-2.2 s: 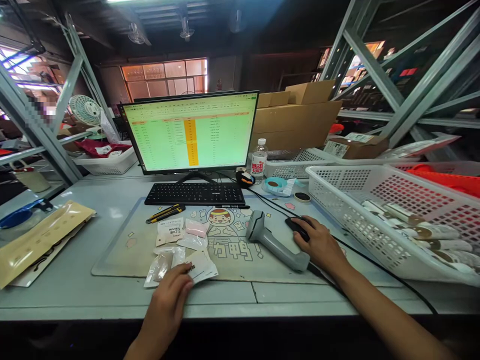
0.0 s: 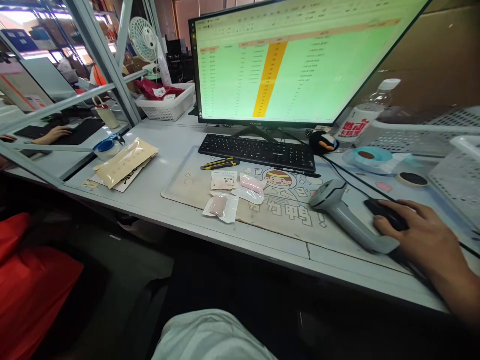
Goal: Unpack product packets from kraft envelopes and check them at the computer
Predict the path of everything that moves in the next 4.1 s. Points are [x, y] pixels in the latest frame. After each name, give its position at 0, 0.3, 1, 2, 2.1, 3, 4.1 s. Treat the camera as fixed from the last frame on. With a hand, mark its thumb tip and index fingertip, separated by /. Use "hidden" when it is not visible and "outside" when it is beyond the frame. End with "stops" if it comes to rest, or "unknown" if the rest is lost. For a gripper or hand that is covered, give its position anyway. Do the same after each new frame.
white packet with brownish item: [221, 206] [221, 206] [250, 220] [238, 229] [233, 230] [228, 221] [227, 221]

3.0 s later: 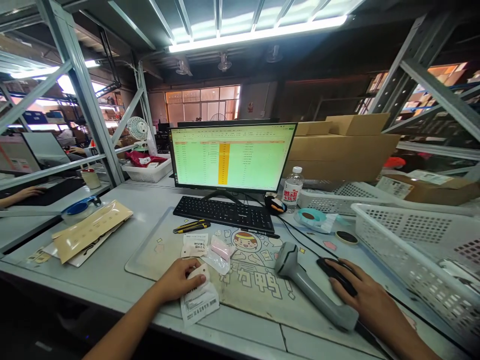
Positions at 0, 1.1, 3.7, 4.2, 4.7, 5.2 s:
black computer mouse: [337, 275] [336, 276] [339, 286] [337, 276] [338, 276] [341, 273]
left hand: [205, 278]/[201, 278] [205, 277]/[200, 278] [208, 273]/[208, 263] unknown

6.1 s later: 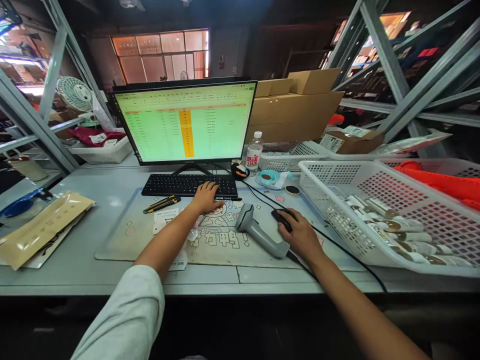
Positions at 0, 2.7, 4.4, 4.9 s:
white packet with black lettering: [164, 219] [164, 219] [151, 244] [152, 244]
left hand: [223, 202]/[219, 186] [144, 248]/[143, 230] [157, 274]/[161, 259] [157, 274]/[163, 258]

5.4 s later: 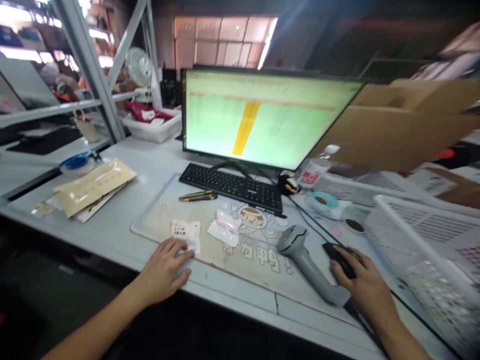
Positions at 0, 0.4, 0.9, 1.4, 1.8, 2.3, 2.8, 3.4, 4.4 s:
white packet with black lettering: [185, 236] [188, 233] [187, 231] [188, 232] [188, 233] [188, 232] [188, 232] [188, 232] [179, 223]
left hand: [188, 264]/[196, 252] [191, 262]/[196, 250] [192, 262]/[195, 249] [191, 261]/[196, 251] [190, 260]/[197, 251] [190, 261]/[197, 252] [191, 260]/[197, 250] [191, 261]/[196, 250] [265, 214]/[265, 203]

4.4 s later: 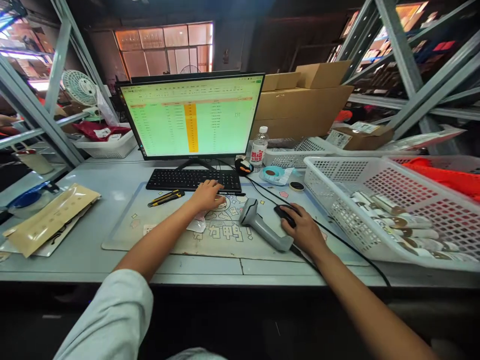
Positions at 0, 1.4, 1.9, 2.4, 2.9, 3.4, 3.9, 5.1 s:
packet with pink item: [197, 224] [197, 224] [197, 224] [197, 224] [194, 225] [194, 239] [186, 238] [183, 244]

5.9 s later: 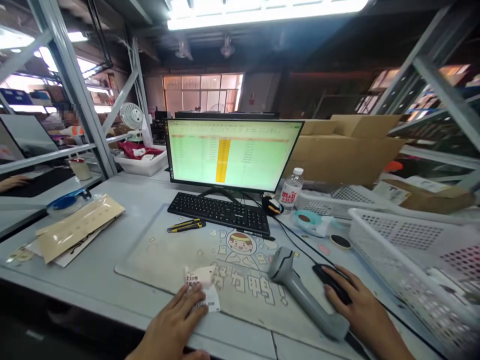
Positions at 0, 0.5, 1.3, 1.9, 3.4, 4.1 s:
left hand: [207, 358]/[208, 311] [201, 320]/[206, 299] [206, 339]/[206, 300] [202, 335]/[206, 299] [263, 238]/[254, 219] [198, 278]/[197, 256]

